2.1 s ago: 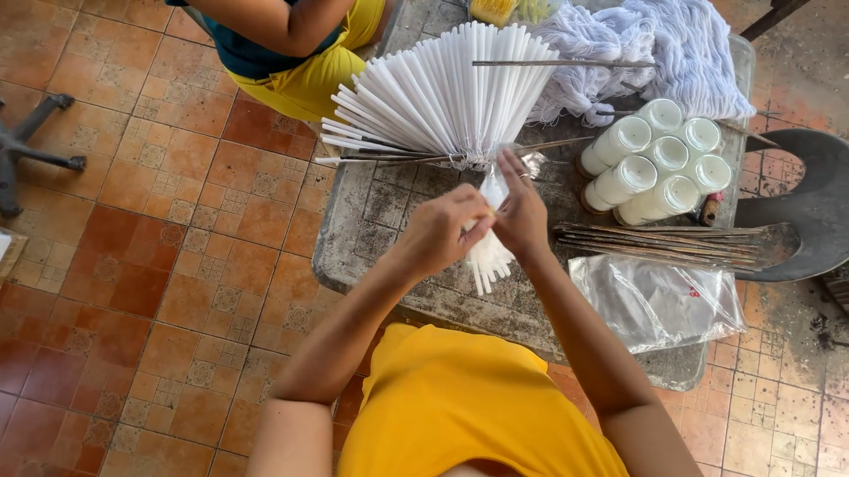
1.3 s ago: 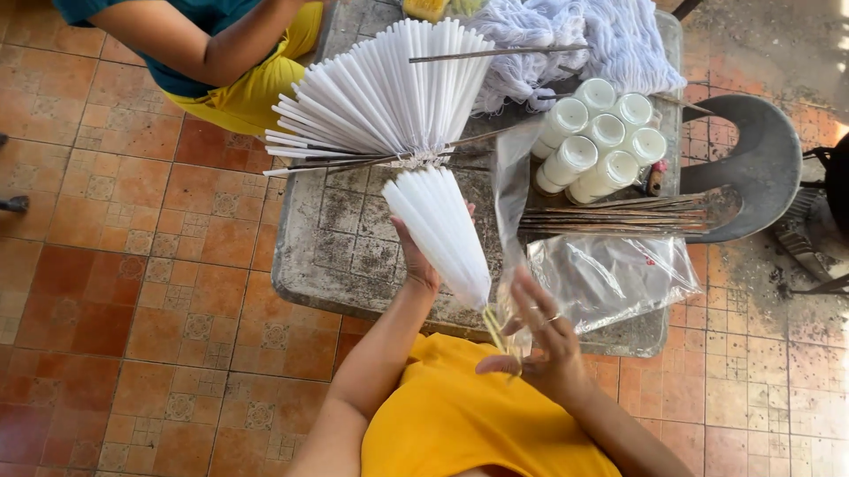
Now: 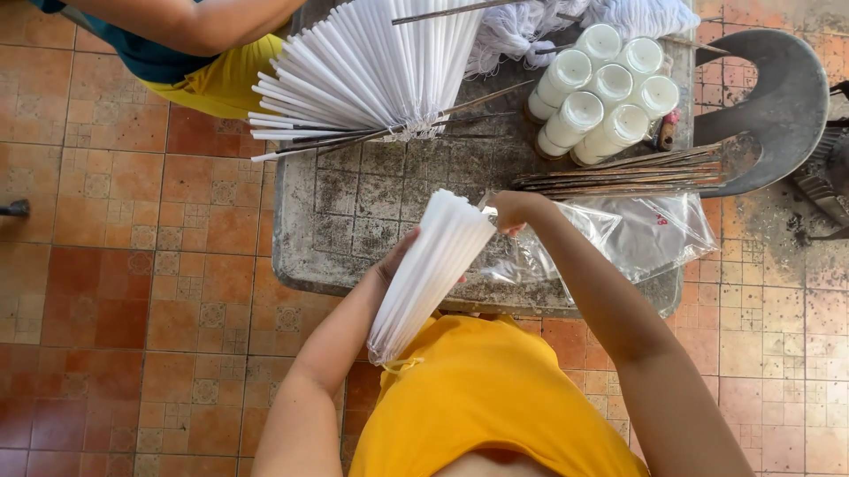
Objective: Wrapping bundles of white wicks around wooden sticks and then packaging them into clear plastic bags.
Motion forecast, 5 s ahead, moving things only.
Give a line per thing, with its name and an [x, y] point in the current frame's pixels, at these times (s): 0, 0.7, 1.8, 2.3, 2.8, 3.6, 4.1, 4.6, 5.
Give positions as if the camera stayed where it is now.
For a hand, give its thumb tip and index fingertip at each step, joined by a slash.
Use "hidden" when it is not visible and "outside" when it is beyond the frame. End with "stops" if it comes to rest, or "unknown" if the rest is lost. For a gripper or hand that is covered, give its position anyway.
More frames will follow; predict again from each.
white candle bundle with yellow tie: [431, 272] [438, 294] [533, 208] [551, 173] [556, 199] [464, 223] [442, 234] [430, 233] [434, 235]
clear plastic bag: [520, 252] [531, 218] [526, 187] [548, 188] [552, 207] [456, 220] [440, 233] [427, 232] [434, 233]
left hand: [414, 228]/[463, 241] [457, 262]/[475, 271] [488, 220]/[480, 201] [503, 186]/[510, 153] [502, 208]/[516, 187] [382, 226]/[365, 239] [370, 229]/[376, 233] [346, 242]/[336, 226] [357, 248]/[359, 240]
right hand: [504, 231]/[483, 205] [467, 237]/[453, 233] [545, 201]/[545, 162] [615, 170]/[649, 109] [595, 184]/[610, 122] [532, 224]/[545, 212] [511, 245]/[510, 243] [497, 240]/[504, 231] [507, 244]/[502, 240]

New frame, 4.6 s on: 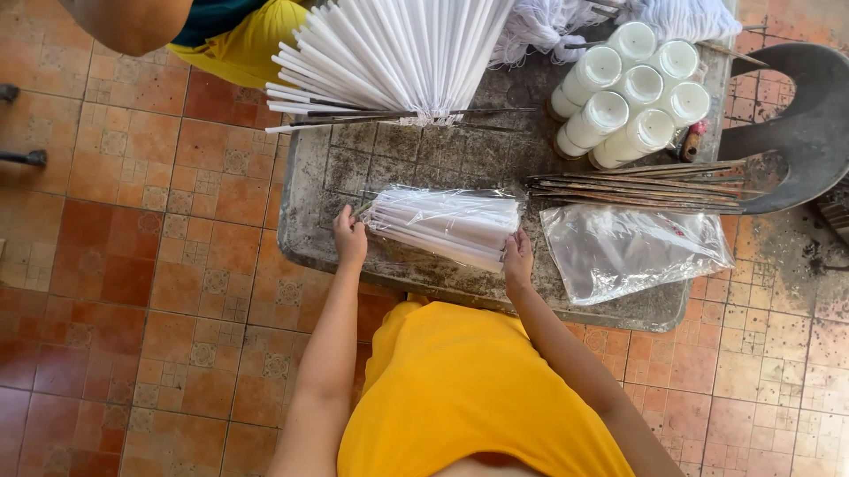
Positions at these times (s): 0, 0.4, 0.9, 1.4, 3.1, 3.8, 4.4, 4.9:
left hand: [359, 226]/[350, 208] [369, 233]/[371, 224] [378, 218]/[375, 212] [370, 208]/[379, 215] [489, 226]/[479, 224] [489, 221]/[480, 217] stops
right hand: [511, 239]/[519, 231] [520, 243]/[515, 240] [523, 225]/[527, 222] [512, 219]/[523, 215] [504, 212]/[509, 212] stops

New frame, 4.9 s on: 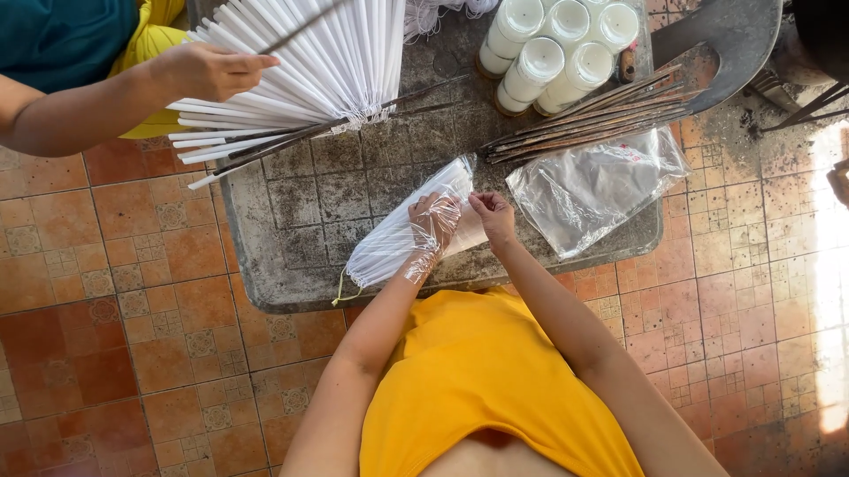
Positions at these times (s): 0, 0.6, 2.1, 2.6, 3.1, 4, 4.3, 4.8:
white candle bundle with yellow tie: [411, 228] [411, 229] [463, 239] [470, 214] [453, 223] [451, 222] [448, 220] [446, 212]
clear plastic bag: [422, 225] [421, 225] [467, 232] [470, 213] [450, 222] [451, 221] [448, 219] [445, 207]
left hand: [460, 206]/[452, 207] [447, 216]/[447, 215] [535, 250]/[538, 237] [437, 236]/[445, 233] [421, 255]/[426, 245] [377, 221]/[350, 219] [356, 230]/[355, 217] [392, 165]/[400, 163]
right hand: [468, 198]/[474, 198] [468, 199]/[473, 199] [486, 218]/[484, 214] [520, 191]/[523, 193] [501, 207]/[521, 197] [496, 214]/[521, 194] [501, 216]/[521, 195] [483, 184]/[491, 161]

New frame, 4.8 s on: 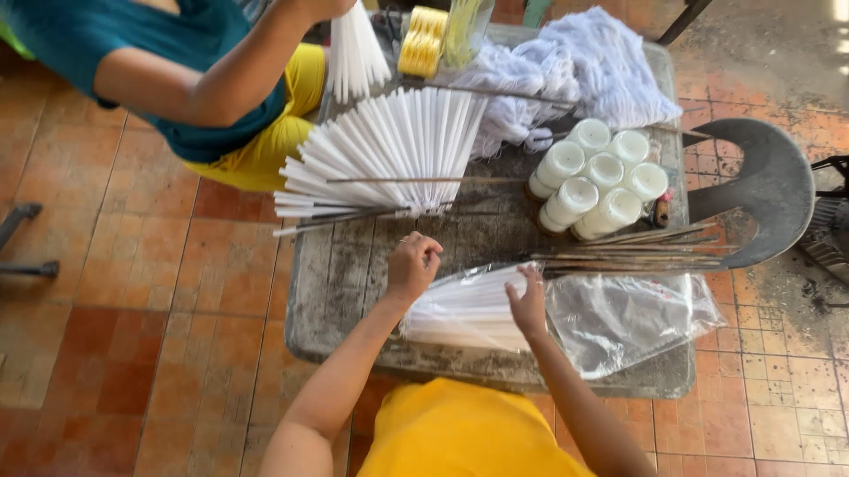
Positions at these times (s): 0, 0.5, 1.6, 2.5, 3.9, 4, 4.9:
thin wooden stick: [494, 91] [494, 91] [452, 173] [629, 248] hidden hidden hidden
thin wooden stick: [427, 180] [427, 180] [419, 196] [625, 253] hidden hidden hidden
left hand: [430, 250]/[437, 249] [499, 130]/[504, 121] [456, 181]/[430, 174] [644, 264]/[631, 254] [594, 267]/[597, 243] [584, 271]/[589, 245] [562, 261]/[543, 227]
right hand: [507, 285]/[518, 267] [502, 241]/[499, 229] [494, 197]/[492, 192] [665, 295]/[663, 293] [667, 270]/[676, 269] [691, 264]/[704, 262] [712, 247]/[721, 251]

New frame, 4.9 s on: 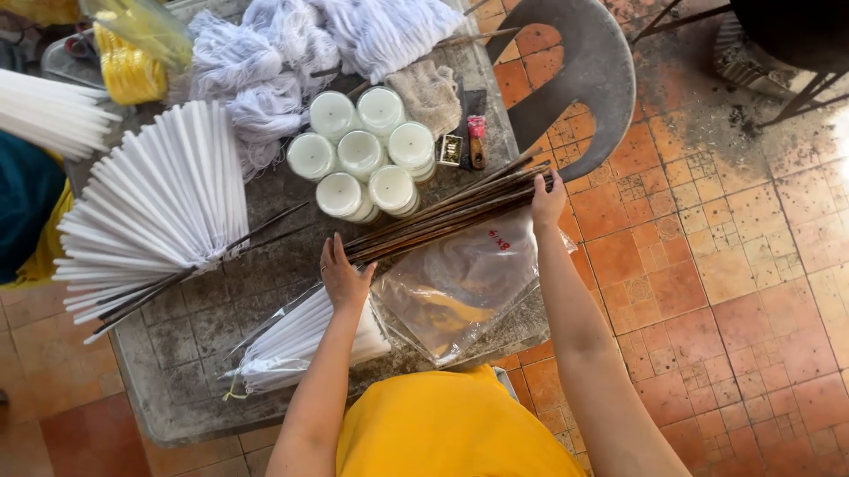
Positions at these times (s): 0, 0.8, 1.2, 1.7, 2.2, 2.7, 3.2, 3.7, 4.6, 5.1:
white candle bundle with yellow tie: [302, 342] [302, 342] [297, 343] [273, 355] [267, 366] [277, 372] [252, 381] [230, 388] stops
clear plastic bag: [302, 338] [302, 338] [294, 341] [268, 356] [259, 367] [262, 381] [226, 396] [188, 415] stops
white candle bundle with yellow tie: [50, 113] [50, 113] [50, 113] [50, 113] [50, 113] [50, 113] [50, 113] [248, 289] [240, 301] [204, 353]
pile of wooden sticks: [448, 216] [430, 226] stops
left hand: [373, 262]/[335, 236] [209, 364]/[164, 370] [233, 367]/[245, 364] [202, 370]/[208, 365] [228, 392]/[237, 380] [237, 383]/[254, 366] [194, 399]/[207, 383] [98, 388]/[105, 388] [18, 462]/[81, 429] outside/[65, 421]
right hand: [537, 175]/[553, 171] [357, 326]/[370, 298] [329, 338]/[357, 312] [357, 343]/[365, 323] [420, 341]/[422, 337] [318, 379]/[304, 341] [319, 381]/[305, 341] [249, 390]/[244, 347] outside outside

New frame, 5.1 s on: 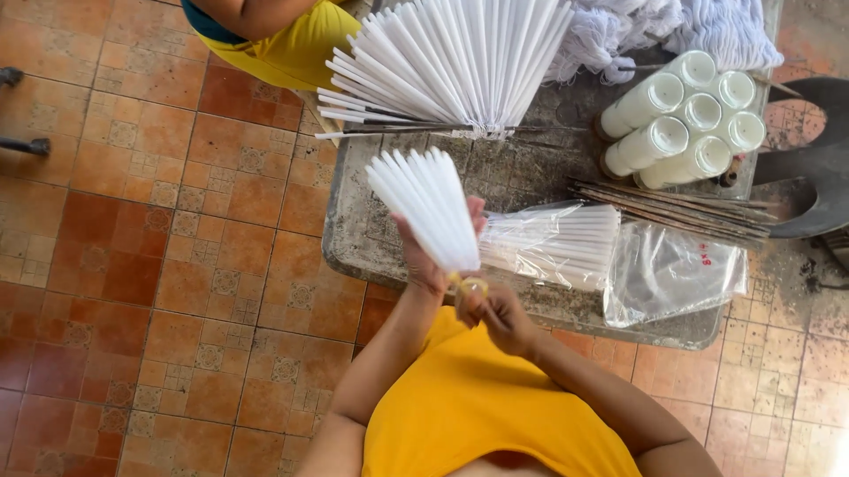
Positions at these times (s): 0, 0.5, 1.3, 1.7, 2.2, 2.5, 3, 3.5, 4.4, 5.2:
white candle bundle with yellow tie: [550, 244] [550, 244] [550, 244] [550, 244] [550, 244] [550, 244] [550, 244] [550, 244] [605, 239] [575, 231]
clear plastic bag: [550, 242] [550, 242] [550, 242] [550, 242] [550, 242] [550, 242] [558, 233] [570, 242] [651, 248] [642, 243]
white candle bundle with yellow tie: [430, 209] [384, 191] [361, 211] [369, 202] [357, 208] [383, 233] [444, 248] [496, 276] [844, 277] [816, 270]
left hand: [390, 213]/[450, 190] [355, 196]/[390, 171] [358, 213]/[420, 197] [347, 215]/[410, 191] [378, 202]/[430, 195] [388, 225]/[434, 227] [439, 249]/[466, 265] [491, 252]/[495, 268] [574, 287]/[553, 288] [557, 231]/[548, 226]
right hand: [476, 301]/[477, 325] [460, 295]/[462, 333] [400, 309]/[423, 342] [408, 343]/[431, 366] [407, 344]/[418, 363] [460, 244]/[463, 247] [514, 251]/[496, 213] [499, 271]/[479, 222] [659, 211]/[651, 196] [645, 233]/[641, 254]

